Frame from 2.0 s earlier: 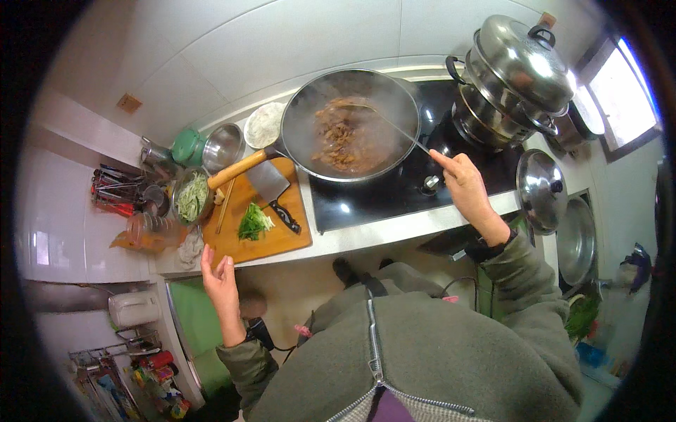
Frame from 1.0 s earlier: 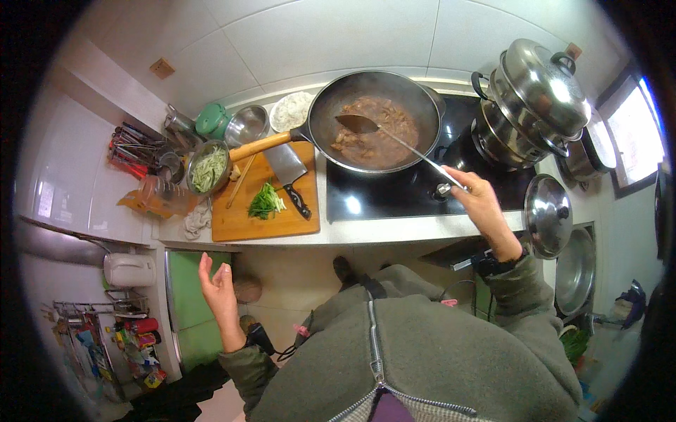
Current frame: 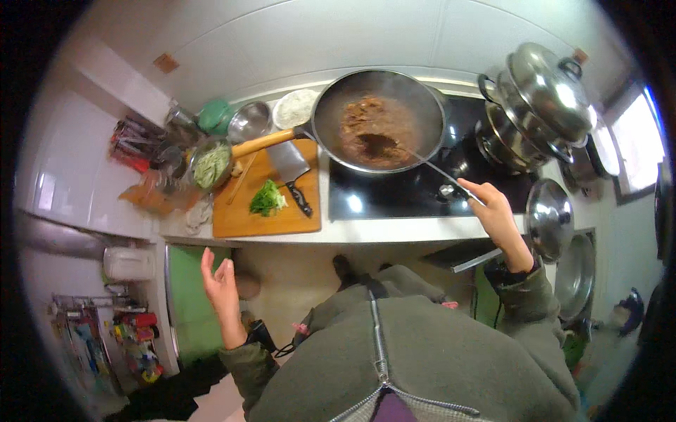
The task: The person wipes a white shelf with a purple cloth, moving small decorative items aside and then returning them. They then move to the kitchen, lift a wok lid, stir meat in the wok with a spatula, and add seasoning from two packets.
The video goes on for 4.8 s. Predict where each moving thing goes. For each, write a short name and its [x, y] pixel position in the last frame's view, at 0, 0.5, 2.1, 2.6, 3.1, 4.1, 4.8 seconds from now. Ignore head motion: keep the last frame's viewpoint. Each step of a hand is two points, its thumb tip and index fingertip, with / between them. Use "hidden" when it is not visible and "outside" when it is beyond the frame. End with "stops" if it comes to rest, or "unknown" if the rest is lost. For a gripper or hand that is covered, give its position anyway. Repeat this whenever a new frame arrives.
metal spatula: [417, 157] [409, 149] hidden hidden [398, 160] stops
white and blue salt bag: hidden hidden [151, 358] [138, 364] [122, 314] [340, 221] [447, 91]
left hand: [227, 262]/[206, 249] [209, 281]/[190, 271] [144, 363]/[145, 365] [134, 367]/[134, 369] [118, 326]/[116, 328] [288, 188]/[293, 175] [243, 161]/[241, 140]
right hand: [472, 202]/[463, 180] [459, 192]/[456, 171] [190, 218]/[183, 203] [186, 234]/[177, 221] [182, 314]/[151, 286] [345, 280]/[346, 206] [453, 120]/[456, 98]

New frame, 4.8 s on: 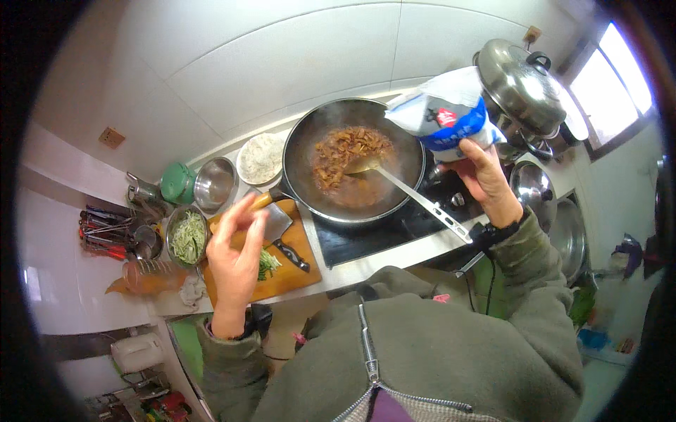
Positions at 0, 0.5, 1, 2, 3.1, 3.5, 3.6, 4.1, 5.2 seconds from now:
white and blue salt bag: [446, 116] [400, 90] [389, 89] [381, 83] [448, 114] [398, 108] [390, 108] [388, 85] [355, 237]
left hand: [259, 226]/[251, 203] [228, 302]/[216, 290] [224, 311]/[212, 300] [223, 314]/[211, 303] [222, 303]/[210, 292] [222, 312]/[210, 301] [221, 317]/[209, 305] [221, 322]/[209, 310] [283, 287]/[271, 264]
right hand: [461, 143]/[451, 120] [416, 108]/[412, 94] [404, 105]/[402, 90] [394, 98]/[394, 86] [461, 129]/[458, 118] [416, 122]/[415, 108] [407, 121]/[405, 107] [405, 101]/[394, 92] [376, 251]/[356, 233]

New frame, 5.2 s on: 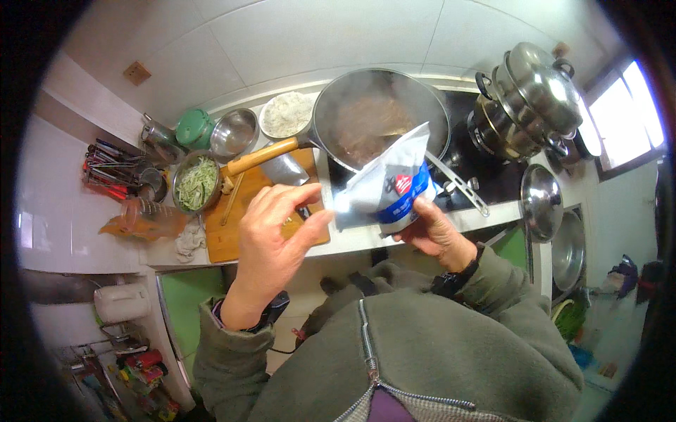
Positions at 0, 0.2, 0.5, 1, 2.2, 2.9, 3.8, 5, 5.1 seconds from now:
metal spatula: [438, 164] [438, 164] [438, 164] [429, 149] [430, 122] [446, 136] [425, 99] stops
white and blue salt bag: [391, 185] [358, 220] [336, 239] [257, 249] [271, 237] [331, 187] [472, 131] [453, 107] [453, 105]
left hand: [322, 219]/[312, 193] [321, 231]/[312, 217] [300, 242]/[293, 244] [237, 255]/[233, 258] [246, 246]/[242, 248] [299, 193]/[294, 194] [336, 158]/[332, 125] [250, 248]/[239, 233] unknown
right hand: [413, 200]/[390, 183] [376, 234]/[361, 210] [362, 261]/[357, 230] [458, 185]/[457, 165] [462, 157]/[459, 138] [470, 164]/[475, 139] [478, 159]/[478, 134] [459, 128]/[467, 111] [459, 127]/[467, 111]

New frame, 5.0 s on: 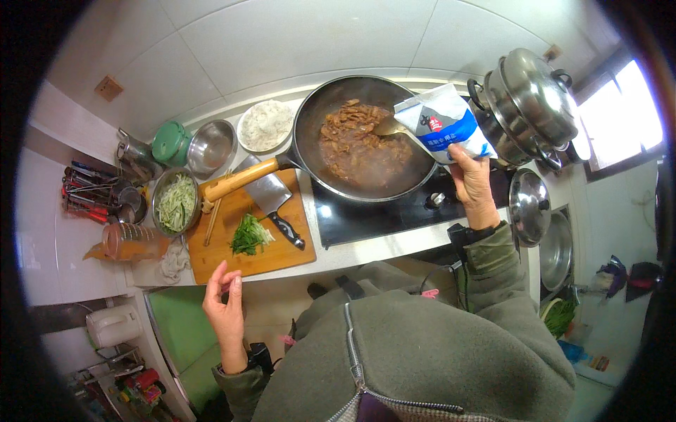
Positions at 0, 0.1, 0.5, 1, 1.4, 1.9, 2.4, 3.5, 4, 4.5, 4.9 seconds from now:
white and blue salt bag: [444, 124] [445, 122] [447, 122] [458, 120] [461, 131] [465, 131] [465, 130] [457, 137] [225, 329] [186, 416] [160, 420]
right hand: [449, 148]/[458, 129] [450, 147]/[459, 128] [451, 145]/[460, 127] [463, 145]/[470, 125] [467, 154]/[475, 138] [470, 154]/[479, 139] [470, 155]/[479, 140] [468, 161]/[450, 140] [240, 329]/[225, 307] [184, 350]/[188, 346] [155, 316]/[161, 318]

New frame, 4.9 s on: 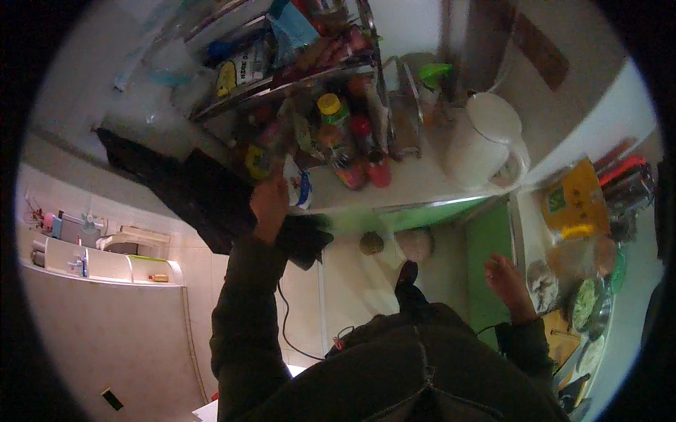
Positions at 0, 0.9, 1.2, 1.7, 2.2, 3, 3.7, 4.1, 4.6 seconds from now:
white and blue salt bag: [297, 184] [290, 148] [290, 148] [290, 148] [290, 148] hidden hidden hidden hidden
yellow and red seasoning packet: [257, 161] [276, 173] [275, 173] [313, 229] outside hidden hidden hidden hidden
left hand: [283, 181]/[279, 182] [263, 171]/[258, 168] [267, 172]/[261, 167] [306, 235]/[301, 229] outside [529, 421]/[541, 417] [555, 405]/[564, 397] stops
right hand: [505, 260]/[494, 256] [484, 252]/[474, 247] [477, 270]/[467, 264] [431, 307]/[432, 291] outside/[478, 413] unknown

